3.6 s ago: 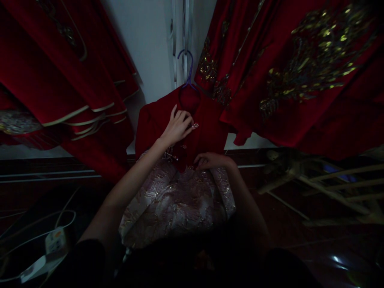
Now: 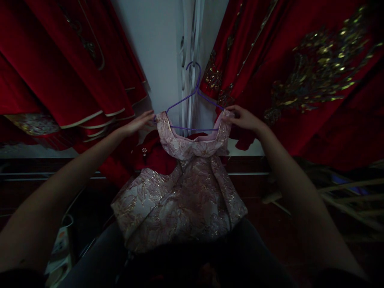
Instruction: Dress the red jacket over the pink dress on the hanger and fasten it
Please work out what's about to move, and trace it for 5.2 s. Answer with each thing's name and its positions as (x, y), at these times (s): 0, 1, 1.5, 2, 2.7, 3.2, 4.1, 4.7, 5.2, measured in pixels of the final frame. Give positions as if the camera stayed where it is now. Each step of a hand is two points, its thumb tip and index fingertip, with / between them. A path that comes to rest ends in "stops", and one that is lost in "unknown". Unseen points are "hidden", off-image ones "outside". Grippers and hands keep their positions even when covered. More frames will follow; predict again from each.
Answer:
pink brocade dress: (186, 189) (185, 199) (189, 200) (191, 197) (191, 196) (191, 195) (188, 191) stops
left hand: (154, 115)/(158, 116) (170, 149)/(166, 149) (198, 143)/(197, 141) (188, 152)/(187, 150) (196, 150)/(194, 149) (197, 144)/(196, 144) (146, 119)/(147, 123) (143, 122)/(145, 125) (164, 113)/(164, 114)
right hand: (224, 119)/(224, 114) (224, 144)/(225, 145) (228, 140)/(227, 141) (240, 136)/(239, 137) (233, 119)/(231, 121) (222, 115)/(219, 113) (227, 111)/(225, 110) stops

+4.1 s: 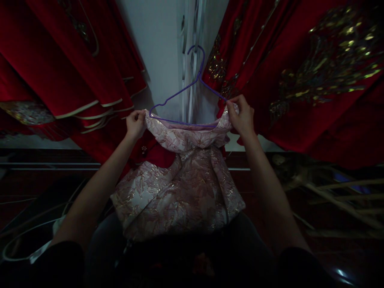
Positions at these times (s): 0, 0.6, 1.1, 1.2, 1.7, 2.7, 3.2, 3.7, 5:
red jacket: (155, 154) (155, 154) (155, 154) (155, 154) (155, 152) (172, 131) (164, 128) (162, 127) (182, 115)
left hand: (144, 110)/(146, 114) (141, 114)/(143, 116) (163, 104)/(162, 105) (160, 108)/(159, 107) (151, 140)/(152, 139) (175, 98)/(172, 95) (164, 96)/(164, 102) unknown
right hand: (230, 102)/(228, 102) (231, 102)/(228, 101) (231, 101)/(229, 100) (232, 101)/(229, 100) (231, 102)/(228, 101) (222, 98)/(225, 108) unknown

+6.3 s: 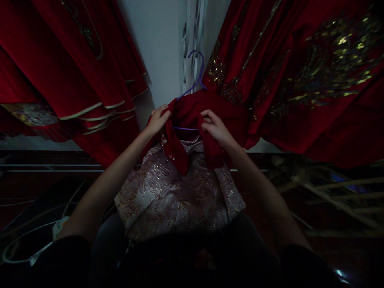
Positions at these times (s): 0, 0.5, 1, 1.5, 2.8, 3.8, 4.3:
red jacket: (192, 114) (194, 119) (193, 122) (194, 122) (193, 120) (191, 134) (189, 134)
left hand: (172, 111)/(174, 111) (191, 130)/(191, 124) (192, 136)/(188, 131) (192, 137)/(193, 131) (197, 134)/(198, 131) (178, 136)/(182, 139) (172, 140)/(171, 139)
right hand: (206, 126)/(205, 118) (199, 137)/(198, 129) (200, 135)/(201, 128) (198, 130)/(198, 128) (197, 132)/(198, 123) (220, 154)/(219, 144) (193, 157)/(191, 150)

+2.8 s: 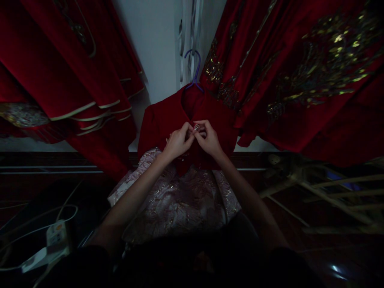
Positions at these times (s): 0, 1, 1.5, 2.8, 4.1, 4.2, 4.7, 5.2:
red jacket: (190, 120) (188, 134) (186, 134) (185, 128) stops
left hand: (194, 134)/(195, 131) (175, 136)/(179, 139) (168, 140)/(168, 139) (171, 139)/(171, 137) stops
right hand: (194, 132)/(195, 123) (217, 154)/(216, 144) (189, 157)/(187, 151) (179, 139)/(178, 139) stops

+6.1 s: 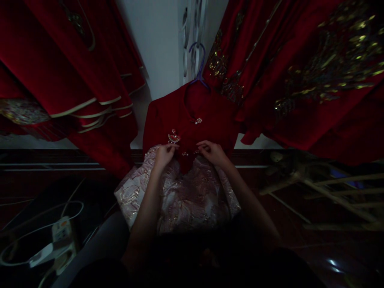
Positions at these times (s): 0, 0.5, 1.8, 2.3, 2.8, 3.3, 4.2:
left hand: (174, 148)/(178, 147) (177, 159)/(182, 153) (180, 156)/(180, 151) (181, 156)/(183, 155) (183, 157)/(184, 157) (183, 157)/(185, 156) (187, 159)/(184, 155)
right hand: (200, 149)/(196, 146) (198, 153)/(197, 151) (198, 153)/(199, 151) (196, 153)/(197, 149) (188, 154)/(190, 148) (188, 154)/(188, 148) (197, 147)/(196, 146)

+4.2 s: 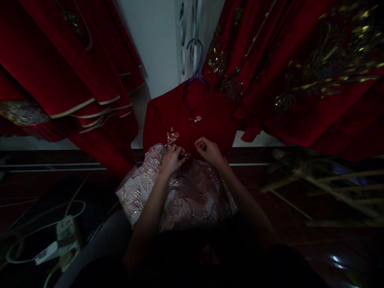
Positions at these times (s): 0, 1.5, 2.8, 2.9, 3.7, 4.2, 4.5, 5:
red jacket: (190, 130) (191, 129) (189, 130) (189, 130) (194, 126) (198, 129) stops
left hand: (187, 158)/(185, 154) (174, 129)/(182, 130) (171, 135)/(172, 135) (172, 135)/(173, 135) (198, 132)/(196, 128) (194, 116)/(197, 109) (197, 116)/(196, 115) (198, 116)/(198, 116)
right hand: (197, 146)/(196, 145) (196, 156)/(197, 152) (191, 161)/(190, 157) (191, 162)/(190, 157) (196, 161)/(195, 158) (198, 162)/(197, 158) stops

